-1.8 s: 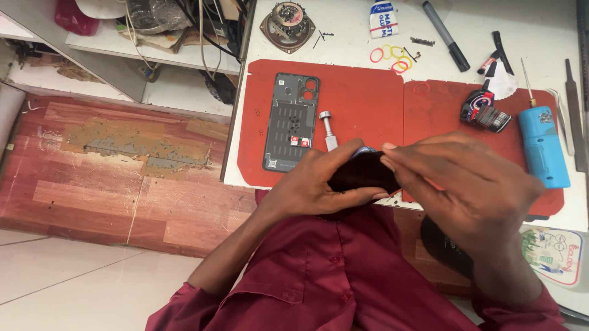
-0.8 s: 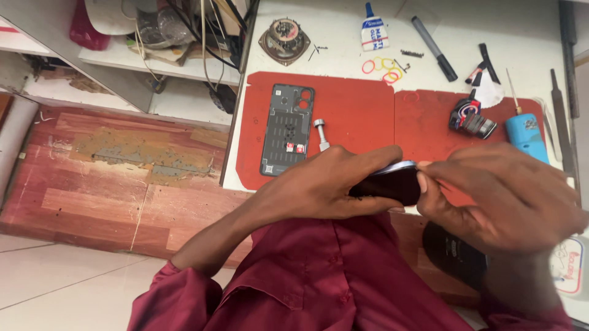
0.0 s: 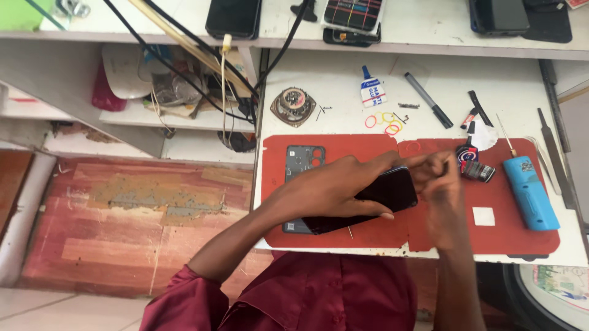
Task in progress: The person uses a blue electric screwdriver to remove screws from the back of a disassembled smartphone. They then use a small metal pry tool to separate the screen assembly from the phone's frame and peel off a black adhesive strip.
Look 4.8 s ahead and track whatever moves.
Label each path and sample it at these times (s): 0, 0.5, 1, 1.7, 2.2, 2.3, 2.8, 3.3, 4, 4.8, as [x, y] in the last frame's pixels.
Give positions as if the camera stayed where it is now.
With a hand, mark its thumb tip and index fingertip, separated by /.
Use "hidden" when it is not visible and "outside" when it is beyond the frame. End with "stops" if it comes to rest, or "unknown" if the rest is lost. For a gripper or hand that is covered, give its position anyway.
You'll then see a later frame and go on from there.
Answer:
smartphone screen and body assembly: [364, 200] [382, 174] [369, 158] [373, 174] [369, 176] [369, 175] [369, 186] [370, 178] [362, 182] [363, 183]
light blue phone frame: [365, 194] [382, 168] [370, 155] [376, 169] [372, 172] [372, 171] [374, 183] [377, 176] [369, 180] [370, 180]
small flat metal pry tool: hidden hidden [426, 185] [430, 191] hidden hidden hidden [424, 216] [402, 229] [406, 233]
left hand: [393, 216]/[392, 170] [363, 176]/[357, 115] [366, 165]/[329, 129] [381, 183]/[345, 149] [377, 169]/[344, 145] [376, 173]/[346, 148] [375, 176]/[352, 156] [369, 161]/[358, 149] [360, 163]/[354, 153] [367, 168]/[347, 154]
right hand: [438, 167]/[430, 167] [430, 161]/[449, 178] [416, 172]/[414, 178] [450, 192]/[423, 171] [431, 186]/[410, 187] [431, 186]/[410, 187] [444, 186]/[413, 190] [419, 224]/[420, 194] [407, 229]/[414, 218] [408, 233]/[413, 230]

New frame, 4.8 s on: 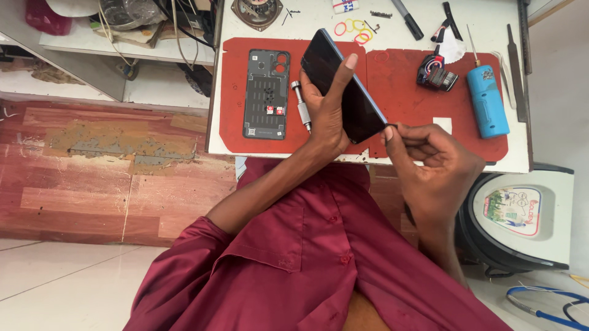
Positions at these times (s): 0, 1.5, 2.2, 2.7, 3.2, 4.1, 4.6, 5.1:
smartphone screen and body assembly: [345, 87] [347, 91] [341, 90] [346, 98] [348, 100] [351, 105] [351, 111] [362, 117]
light blue phone frame: [352, 83] [353, 89] [347, 88] [353, 96] [358, 97] [365, 101] [365, 109] [373, 117]
small flat metal pry tool: [390, 131] [394, 128] [386, 127] [374, 104] [372, 104] [376, 122] [437, 127] [390, 82]
left hand: [351, 64]/[328, 56] [367, 74]/[336, 55] [334, 62]/[326, 54] [348, 70]/[342, 58] [344, 70]/[346, 59] [375, 107]/[349, 48] [376, 115]/[359, 65] [389, 128]/[369, 77]
right hand: [392, 130]/[397, 127] [396, 128]/[398, 120] [390, 131]/[399, 123] [377, 108]/[385, 102] [380, 109]/[383, 103] [380, 117]/[386, 117] [442, 130]/[451, 134] [396, 84]/[406, 82]

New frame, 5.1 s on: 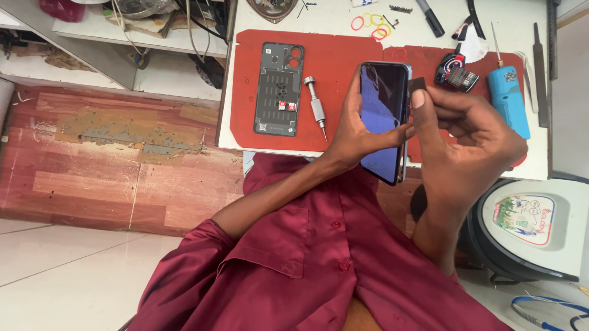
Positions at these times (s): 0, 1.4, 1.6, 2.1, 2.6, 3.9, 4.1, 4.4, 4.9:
smartphone screen and body assembly: [382, 120] [417, 67] [402, 75] [397, 90] [391, 91] [402, 106] [409, 108] [417, 106] [423, 105]
light blue phone frame: [394, 120] [422, 61] [407, 68] [401, 84] [394, 84] [408, 98] [413, 99] [418, 97] [424, 95]
small flat metal pry tool: [417, 86] [464, 61] [462, 74] [458, 83] [446, 88] [449, 103] hidden hidden hidden
left hand: [409, 133]/[392, 79] [431, 90]/[398, 36] [413, 97]/[391, 41] [406, 109]/[392, 60] [408, 111]/[384, 62] [405, 126]/[407, 61] [408, 129]/[418, 59] [411, 130]/[425, 57] [414, 125]/[430, 54]
right hand: [423, 90]/[434, 88] [456, 70]/[476, 77] [467, 72]/[476, 72] [466, 81]/[476, 73] [456, 91]/[471, 77] [461, 106]/[465, 93] [445, 97]/[456, 93] [457, 88]/[459, 79] [456, 81]/[467, 79]

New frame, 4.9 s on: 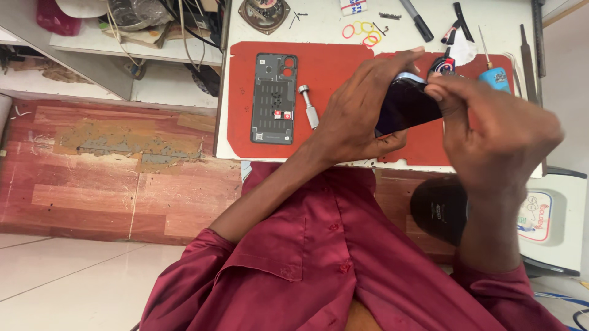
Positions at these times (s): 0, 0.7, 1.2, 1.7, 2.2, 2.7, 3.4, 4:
smartphone screen and body assembly: [406, 106] [402, 109] [401, 110] [403, 112] [398, 114] [397, 117] [410, 107] [395, 119]
light blue phone frame: [406, 97] [400, 100] [398, 102] [400, 105] [396, 106] [395, 110] [410, 102] [397, 113]
left hand: [400, 125]/[408, 57] [371, 104]/[396, 79] [364, 112]/[392, 85] [373, 106]/[408, 82] [388, 96]/[403, 84] [394, 97]/[426, 78] [406, 141]/[409, 70] [380, 131]/[416, 89]
right hand: [435, 81]/[445, 79] [457, 75]/[458, 77] [454, 77]/[454, 74] [459, 75]/[451, 80] [468, 80]/[449, 83] [468, 83]/[450, 83] [469, 95]/[475, 91] [469, 95]/[477, 90]

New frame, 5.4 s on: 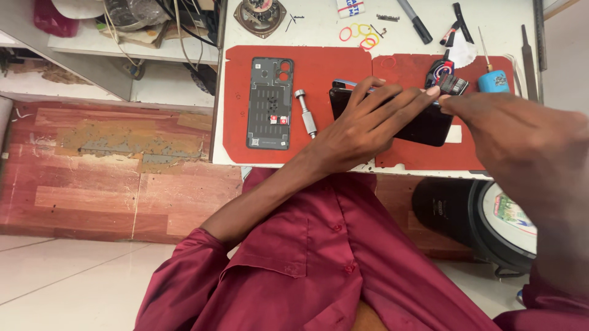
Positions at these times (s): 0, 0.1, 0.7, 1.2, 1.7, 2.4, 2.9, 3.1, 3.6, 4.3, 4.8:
smartphone screen and body assembly: [394, 118] [390, 114] [388, 109] [388, 114] [386, 115] [374, 112] [373, 111] [377, 111] [352, 68] [305, 77] [299, 85]
light blue phone frame: [394, 110] [390, 108] [389, 101] [389, 104] [387, 106] [375, 104] [374, 103] [378, 103] [372, 71] [321, 74] [314, 83]
small flat metal pry tool: hidden hidden [447, 87] [448, 94] [445, 99] hidden hidden hidden hidden [392, 113] [392, 113]
left hand: [388, 118]/[428, 88] [384, 119]/[424, 87] [385, 130]/[401, 82] [382, 128]/[397, 89] [380, 124]/[405, 86] [383, 114]/[401, 93] [380, 110]/[402, 90] [380, 109]/[407, 86] [368, 83]/[363, 34] [299, 65]/[329, 48] [280, 72]/[319, 50]
right hand: [460, 109]/[448, 99] [460, 113]/[446, 99] [453, 83]/[453, 74] [457, 85]/[457, 81] [457, 94]/[461, 86] [437, 113]/[440, 104] [434, 110]/[435, 100] [440, 98]/[439, 91] [388, 120]/[390, 106] [319, 140]/[353, 76] [320, 145]/[345, 85]

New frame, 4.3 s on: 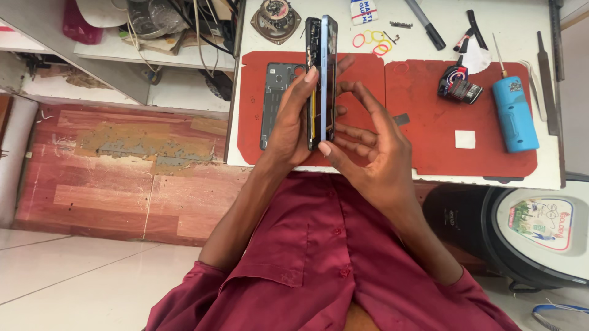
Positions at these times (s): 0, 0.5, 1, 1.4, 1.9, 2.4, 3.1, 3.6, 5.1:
smartphone screen and body assembly: [314, 84] [308, 91] [320, 105] [326, 108] [331, 112] [330, 109] [340, 99] [329, 113] [222, 92]
light blue phone frame: [329, 81] [322, 89] [335, 101] [345, 107] [356, 108] [355, 106] [364, 101] [378, 109] [287, 103]
left hand: [307, 72]/[338, 55] [289, 78]/[327, 58] [309, 96]/[339, 77] [313, 101]/[339, 90] [314, 108]/[339, 94] [314, 108]/[343, 100] [318, 137]/[332, 67] [297, 109]/[350, 96] [213, 75]/[228, 57]
right hand: [325, 145]/[360, 83] [326, 150]/[353, 92] [329, 124]/[334, 91] [332, 116]/[334, 100] [340, 114]/[348, 108] [335, 113]/[344, 105] [341, 126]/[347, 116] [384, 104]/[382, 76] [306, 76]/[295, 59]

